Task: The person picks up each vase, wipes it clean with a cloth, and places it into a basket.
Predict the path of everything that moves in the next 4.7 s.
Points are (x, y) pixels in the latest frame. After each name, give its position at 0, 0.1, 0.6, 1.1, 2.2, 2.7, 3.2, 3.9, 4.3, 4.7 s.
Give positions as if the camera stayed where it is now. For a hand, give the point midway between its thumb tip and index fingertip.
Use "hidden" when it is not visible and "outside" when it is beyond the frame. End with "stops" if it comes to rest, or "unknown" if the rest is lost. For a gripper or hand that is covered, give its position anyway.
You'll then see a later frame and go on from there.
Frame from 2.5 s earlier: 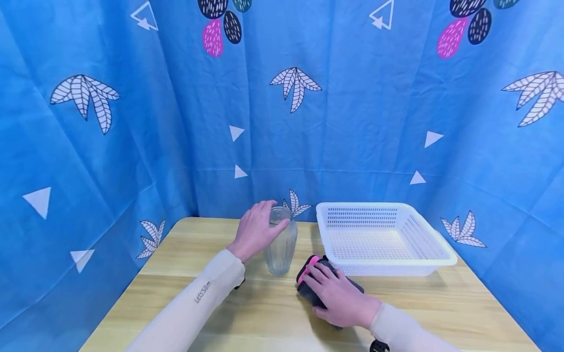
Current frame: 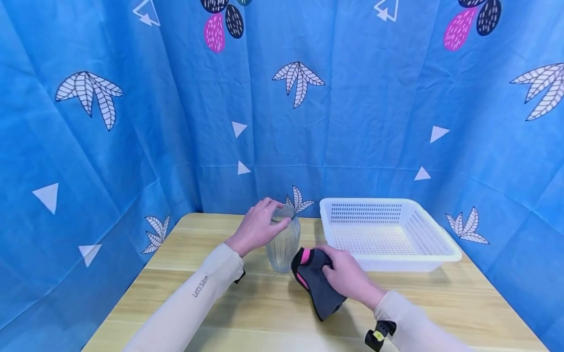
dark gray cloth with pink trim: (318, 283) (320, 284) (312, 283) (315, 278) (301, 289) (305, 284) (305, 284) (318, 231) (307, 219) (304, 228)
right hand: (315, 258) (316, 260) (308, 268) (310, 254) (294, 285) (300, 293) (304, 289) (315, 226) (305, 211) (302, 220)

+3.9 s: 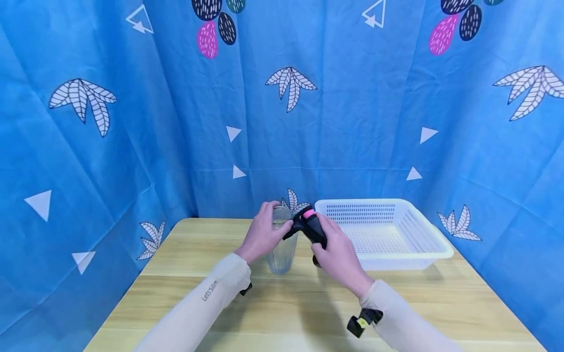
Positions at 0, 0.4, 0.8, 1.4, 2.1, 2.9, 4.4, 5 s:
dark gray cloth with pink trim: (313, 231) (302, 220) (300, 229) (300, 259) (299, 237) (302, 241) (302, 249) (299, 244)
right hand: (310, 227) (300, 212) (297, 222) (296, 248) (296, 230) (300, 229) stops

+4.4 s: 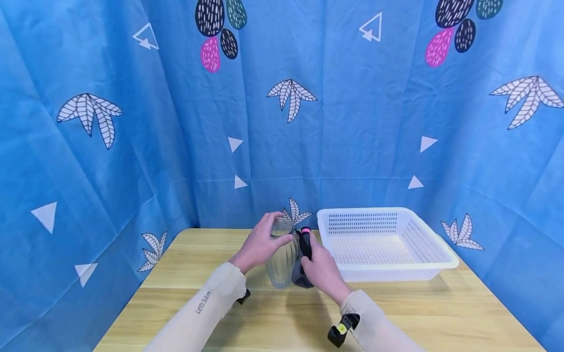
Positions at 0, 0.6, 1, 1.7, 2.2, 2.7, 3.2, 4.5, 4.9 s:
dark gray cloth with pink trim: (303, 258) (300, 253) (299, 271) (302, 248) (300, 254) (302, 267) (305, 237) (305, 244) (300, 265)
right hand: (303, 242) (302, 239) (299, 254) (304, 232) (301, 237) (300, 249) (302, 226) (304, 230) (299, 248)

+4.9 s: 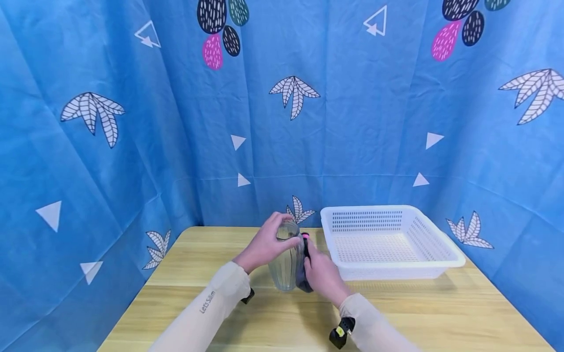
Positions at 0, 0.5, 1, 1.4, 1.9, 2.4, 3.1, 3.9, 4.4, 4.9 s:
dark gray cloth with pink trim: (303, 263) (304, 272) (307, 242) (304, 265) (304, 273) (307, 242) (302, 278) (309, 242) (305, 280) (310, 257)
right hand: (302, 246) (301, 253) (305, 229) (303, 249) (301, 255) (305, 229) (300, 259) (307, 231) (302, 262) (307, 241)

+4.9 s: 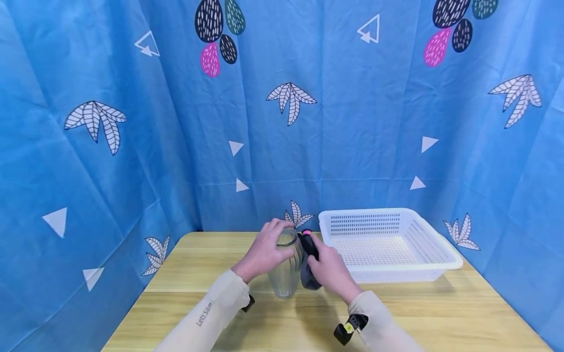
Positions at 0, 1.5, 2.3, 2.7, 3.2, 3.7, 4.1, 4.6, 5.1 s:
dark gray cloth with pink trim: (308, 260) (303, 245) (303, 255) (304, 282) (308, 254) (306, 255) (305, 284) (307, 273) (305, 257)
right hand: (306, 244) (309, 234) (302, 248) (298, 273) (307, 239) (304, 245) (299, 267) (304, 256) (302, 244)

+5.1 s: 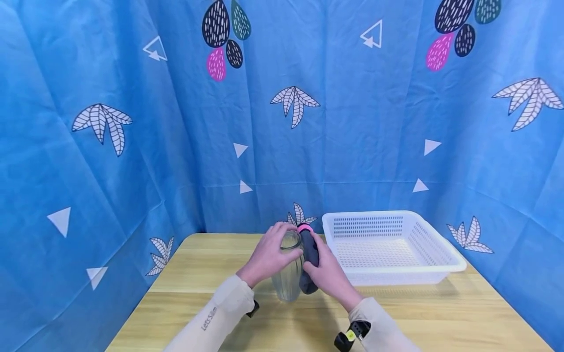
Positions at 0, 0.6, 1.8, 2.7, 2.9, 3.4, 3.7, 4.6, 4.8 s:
dark gray cloth with pink trim: (309, 259) (308, 288) (308, 291) (307, 257) (307, 263) (310, 291) (312, 275) (310, 286) (311, 290)
right hand: (305, 247) (302, 274) (302, 275) (306, 245) (305, 250) (303, 274) (305, 259) (302, 268) (303, 273)

